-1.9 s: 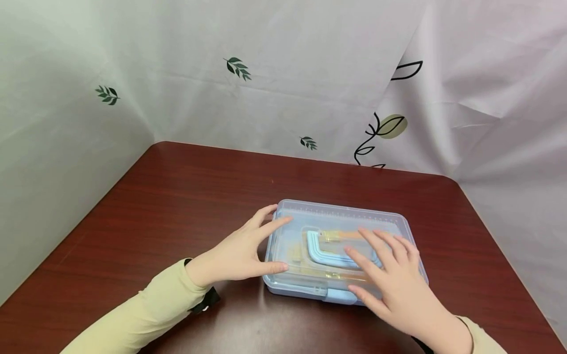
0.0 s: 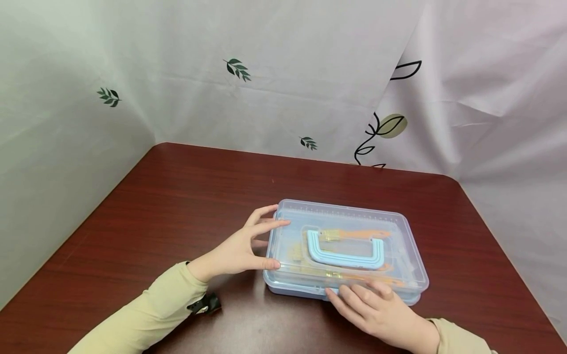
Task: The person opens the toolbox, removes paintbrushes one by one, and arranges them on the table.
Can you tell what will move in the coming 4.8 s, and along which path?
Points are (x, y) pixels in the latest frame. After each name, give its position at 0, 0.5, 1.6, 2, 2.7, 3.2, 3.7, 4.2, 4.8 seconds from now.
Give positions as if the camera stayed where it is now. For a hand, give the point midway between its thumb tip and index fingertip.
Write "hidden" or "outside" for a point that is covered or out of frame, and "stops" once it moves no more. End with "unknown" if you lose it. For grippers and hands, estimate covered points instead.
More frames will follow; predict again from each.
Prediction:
right hand: (335, 299) (339, 301) (343, 308) (340, 304) (342, 303) (348, 307) (353, 301) (346, 298) (349, 322)

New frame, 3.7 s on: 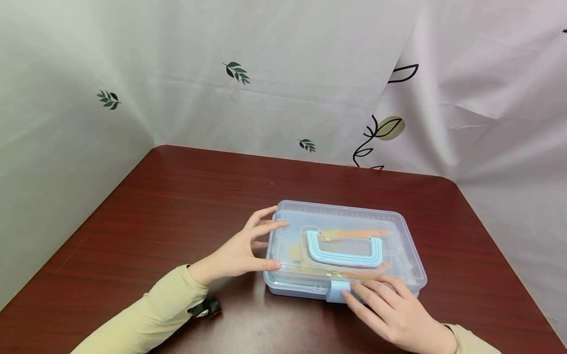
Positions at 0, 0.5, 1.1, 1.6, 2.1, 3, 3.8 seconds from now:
right hand: (353, 302) (345, 299) (349, 323) (341, 344) (338, 346) (338, 330) (340, 329)

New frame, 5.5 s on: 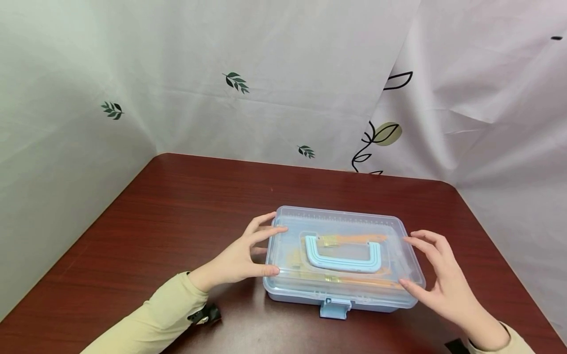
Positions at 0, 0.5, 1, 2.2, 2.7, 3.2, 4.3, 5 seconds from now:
left hand: (280, 252) (280, 252) (280, 253) (284, 260) (288, 260) (291, 255) (294, 241) (284, 254)
right hand: (398, 260) (396, 273) (394, 275) (394, 273) (393, 269) (396, 263) (409, 277) (419, 269)

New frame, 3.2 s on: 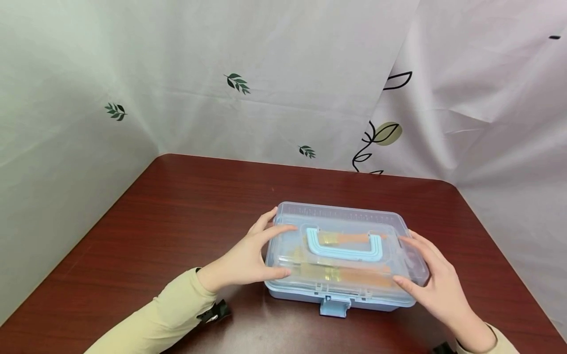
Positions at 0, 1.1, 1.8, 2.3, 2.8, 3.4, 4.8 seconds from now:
blue plastic toolbox with clear lid: (343, 256) (343, 256) (344, 254) (344, 253) (344, 247) (343, 241) (342, 233)
left hand: (291, 253) (294, 240) (284, 252) (286, 241) (289, 207) (290, 185) (278, 169)
right hand: (395, 261) (408, 275) (417, 266) (420, 253) (418, 221) (414, 197) (400, 167)

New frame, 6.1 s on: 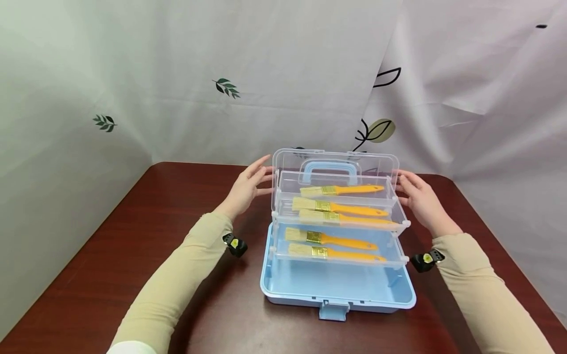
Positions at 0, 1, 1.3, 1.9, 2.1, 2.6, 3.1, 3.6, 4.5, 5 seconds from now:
left hand: (264, 161) (240, 161) (239, 165) (240, 171) (241, 173) (246, 171) (243, 162) (270, 177) (287, 214) (287, 214)
right hand: (394, 175) (404, 169) (405, 172) (403, 176) (403, 178) (400, 181) (409, 181) (407, 178) (398, 171) (377, 154)

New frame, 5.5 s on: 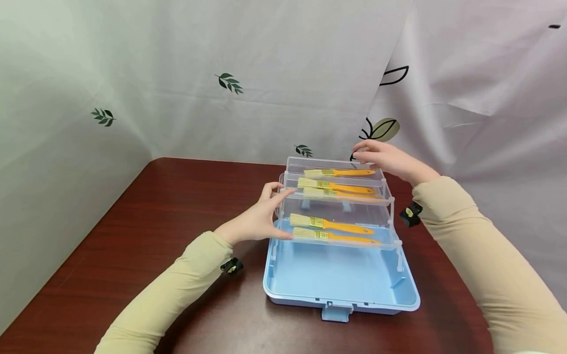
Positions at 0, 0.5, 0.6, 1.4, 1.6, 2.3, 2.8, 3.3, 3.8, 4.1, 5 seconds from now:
paintbrush with orange handle: (339, 173) (339, 173) (339, 173) (338, 173) (339, 173) (339, 173) (340, 174) (341, 168) (341, 164) (344, 155) (361, 133)
right hand: (351, 152) (339, 168) (338, 169) (342, 171) (344, 171) (343, 172) (344, 175) (344, 171) (346, 167) (346, 159) (356, 136)

